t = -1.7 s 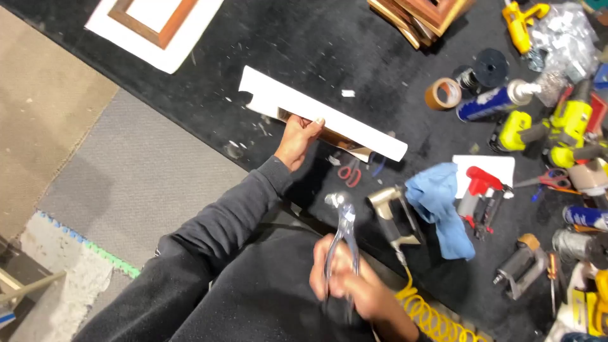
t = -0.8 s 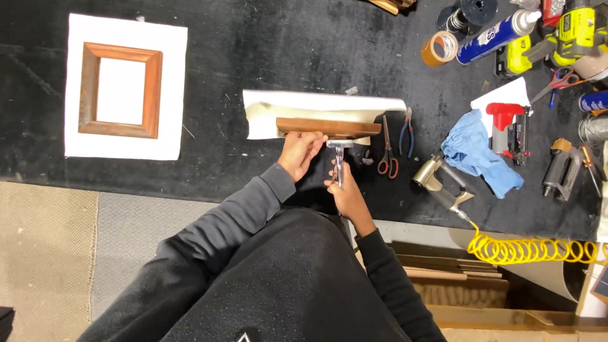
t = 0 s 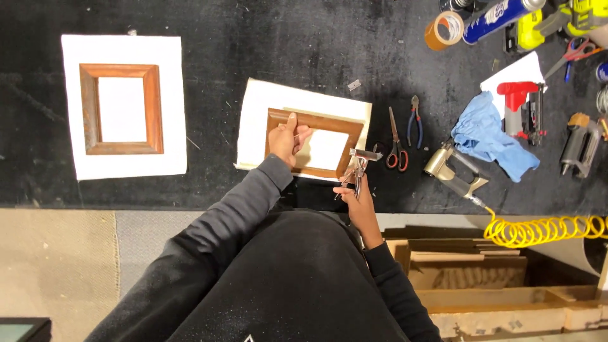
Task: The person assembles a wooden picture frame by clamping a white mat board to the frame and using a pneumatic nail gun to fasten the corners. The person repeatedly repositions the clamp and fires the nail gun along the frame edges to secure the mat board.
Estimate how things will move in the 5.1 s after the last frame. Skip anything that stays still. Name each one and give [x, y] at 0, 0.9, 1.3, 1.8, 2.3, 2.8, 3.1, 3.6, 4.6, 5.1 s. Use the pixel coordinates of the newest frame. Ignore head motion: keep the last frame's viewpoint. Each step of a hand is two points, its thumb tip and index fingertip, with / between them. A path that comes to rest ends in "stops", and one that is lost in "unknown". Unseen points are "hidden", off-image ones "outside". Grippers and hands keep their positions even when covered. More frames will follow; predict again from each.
wooden frame wrapped in white canvas: [306, 135] [302, 138] [304, 130] [308, 144] [310, 147] [310, 149] [310, 150] [310, 148] stops
chrome wide-jaw canvas pliers: [359, 169] [344, 178] [329, 156] [322, 160] [326, 162] [325, 166] [323, 169] [319, 169] stops
left hand: [293, 115]/[297, 126] [293, 102]/[292, 101] [297, 114]/[294, 115] [302, 146]/[303, 140] [302, 150]/[303, 147] [304, 157]/[302, 157] [299, 155]/[301, 137] [304, 151]/[300, 138] [301, 166]/[317, 137] [297, 167]/[316, 136]
right hand: [346, 197]/[349, 170] [331, 203]/[334, 179] [313, 180]/[321, 159] [317, 188]/[318, 165] [322, 187]/[320, 177] [319, 182]/[318, 178] [318, 184]/[317, 181] [313, 188]/[314, 181] [312, 193]/[316, 186] [312, 181]/[313, 178]

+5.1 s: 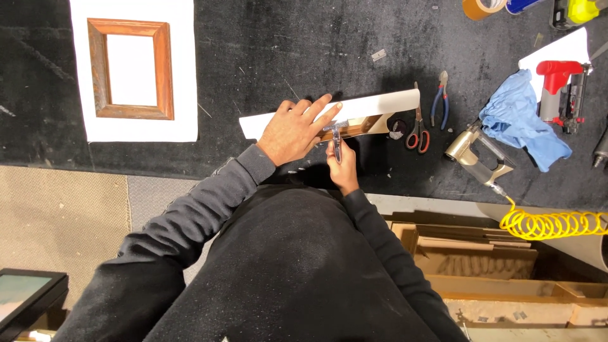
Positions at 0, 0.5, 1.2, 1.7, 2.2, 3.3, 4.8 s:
gold pneumatic staple gun with yellow hose: [477, 155] [477, 155] [477, 155] [477, 155] [477, 155] [475, 152] [364, 171]
left hand: [316, 140]/[339, 107] [304, 169]/[312, 154] [339, 163]/[340, 158] [346, 181]/[344, 170] [340, 164]/[341, 162] [333, 152]/[335, 161] [334, 171]/[335, 172]
right hand: [329, 156]/[330, 153] [323, 151]/[326, 150] [359, 111]/[351, 124] [357, 123]/[358, 138] [357, 123]/[355, 138] [462, 171]/[473, 149] [360, 184]/[365, 178]

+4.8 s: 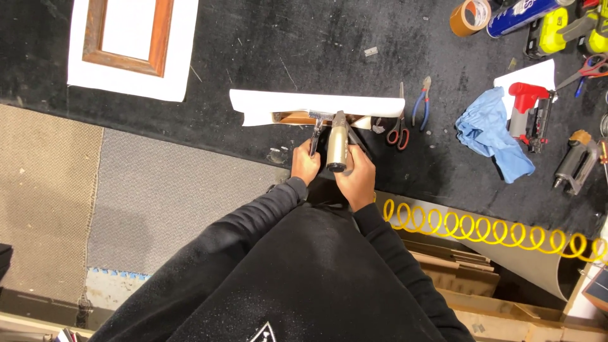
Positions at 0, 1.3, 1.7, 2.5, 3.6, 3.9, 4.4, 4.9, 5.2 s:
wooden frame wrapped in white canvas: [315, 107] [316, 113] [315, 111] [313, 105] [321, 69] [323, 59] [318, 71] stops
chrome wide-jaw canvas pliers: [315, 134] [345, 141] [346, 140] [344, 141] [349, 105] [351, 98] [346, 102] stops
gold pneumatic staple gun with yellow hose: [342, 145] [396, 142] [394, 135] [391, 132] [392, 85] [396, 79] [391, 86] [379, 90] [377, 94]
left hand: [313, 153]/[315, 155] [348, 171]/[345, 162] [345, 163]/[345, 160] [343, 157]/[344, 158] [345, 123]/[345, 123] [348, 114]/[347, 113] [340, 121]/[341, 121] [351, 119]/[351, 120] [354, 120]/[350, 122]
right hand: [337, 157]/[342, 151] [407, 150]/[376, 108] [408, 147]/[376, 105] [404, 144]/[375, 106] [403, 108]/[386, 57] [404, 102]/[389, 52] [397, 123]/[391, 80] [363, 117]/[370, 107] [357, 120]/[369, 115]

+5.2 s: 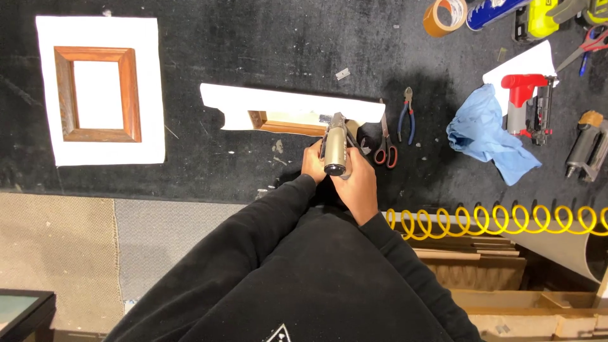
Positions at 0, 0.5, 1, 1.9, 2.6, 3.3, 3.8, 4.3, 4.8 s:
wooden frame wrapped in white canvas: [292, 108] [290, 110] [288, 112] [292, 121] [293, 119] [293, 119] [293, 118] [295, 117] [294, 110]
chrome wide-jaw canvas pliers: [323, 140] [337, 124] [314, 131] [270, 145] [276, 143] [272, 143] [271, 141] [278, 139] [280, 128]
gold pneumatic staple gun with yellow hose: [339, 147] [328, 150] [326, 155] [342, 155] [341, 153] [341, 153] [339, 153] [331, 145] [322, 139]
left hand: [333, 153]/[330, 155] [332, 156]/[327, 156] [326, 158]/[323, 158] [274, 179]/[276, 162] [281, 174]/[283, 150] [279, 178]/[279, 159] [273, 163]/[273, 160] [277, 151]/[272, 150] [276, 145]/[277, 143]
right hand: [330, 165]/[341, 158] [319, 168]/[331, 155] [322, 179]/[339, 135] [355, 170]/[342, 119] [357, 166]/[344, 115] [360, 165]/[343, 115] [356, 164]/[342, 115] [343, 158]/[341, 108] [329, 161]/[334, 107]

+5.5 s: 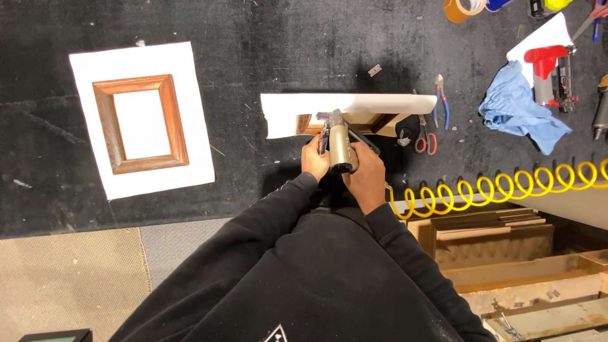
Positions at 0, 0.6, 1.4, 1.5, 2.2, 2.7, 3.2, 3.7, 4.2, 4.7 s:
wooden frame wrapped in white canvas: [346, 112] [347, 112] [347, 113] [346, 113] [348, 114] [350, 115] [349, 116] [352, 112] [347, 110] [337, 100]
chrome wide-jaw canvas pliers: [323, 136] [324, 136] [325, 136] [320, 138] [313, 139] [317, 139] [316, 137] [314, 135] [312, 133] [306, 117]
gold pneumatic staple gun with yellow hose: [346, 144] [329, 146] [363, 152] [362, 150] [366, 146] [366, 141] [319, 154] [312, 154] [348, 162] [479, 144]
left hand: [323, 150]/[326, 148] [330, 150]/[327, 147] [322, 157]/[321, 150] [318, 162]/[319, 152] [315, 165]/[314, 158] [318, 156]/[318, 157] [324, 156]/[320, 154] [323, 156]/[316, 149] [323, 147]/[324, 149] [314, 140]/[316, 140]
right hand: [342, 157]/[348, 148] [335, 171]/[336, 148] [383, 155]/[378, 99] [381, 152]/[377, 98] [382, 150]/[377, 97] [384, 153]/[379, 101] [335, 173]/[331, 148] [329, 176]/[327, 150] [345, 181]/[346, 151] [453, 152]/[474, 143]

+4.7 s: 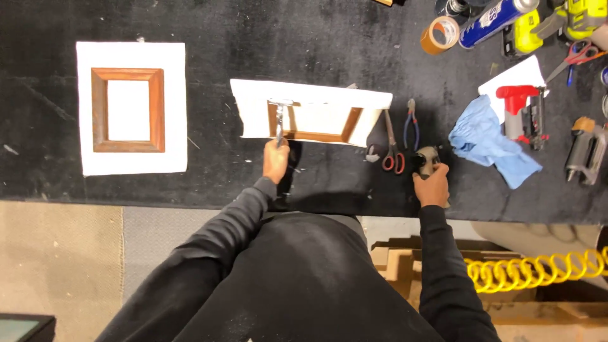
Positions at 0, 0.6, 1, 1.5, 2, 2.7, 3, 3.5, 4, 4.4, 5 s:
wooden frame wrapped in white canvas: [310, 111] [305, 122] [320, 121] [322, 118] [314, 120] [310, 122] [305, 124] [308, 123] [306, 125] [307, 122] [308, 129]
chrome wide-jaw canvas pliers: [279, 123] [275, 140] [277, 136] [352, 156] [352, 156] [345, 162] [343, 166] [345, 166] stops
gold pneumatic staple gun with yellow hose: [428, 163] [491, 167] [491, 167] [491, 167] [491, 167] [453, 172] [443, 170] [409, 182] [410, 182] [409, 181] [450, 156]
left hand: [284, 146]/[287, 147] [288, 156]/[291, 169] [289, 162]/[289, 153] [363, 187]/[361, 168] [359, 184]/[359, 176] [343, 183]/[345, 184] [342, 188]/[344, 189] [344, 191]/[346, 192] [345, 193]/[347, 195] [347, 191]/[349, 192] [342, 195]/[344, 197]
right hand: [415, 174]/[435, 167] [408, 129]/[416, 115] [380, 134]/[368, 110] [383, 136]/[369, 109] [382, 140]/[367, 112] [420, 169]/[439, 143] [417, 182]/[430, 158] [392, 198]/[391, 176] [400, 188]/[401, 178] [404, 184]/[402, 174] [434, 167]/[442, 149]

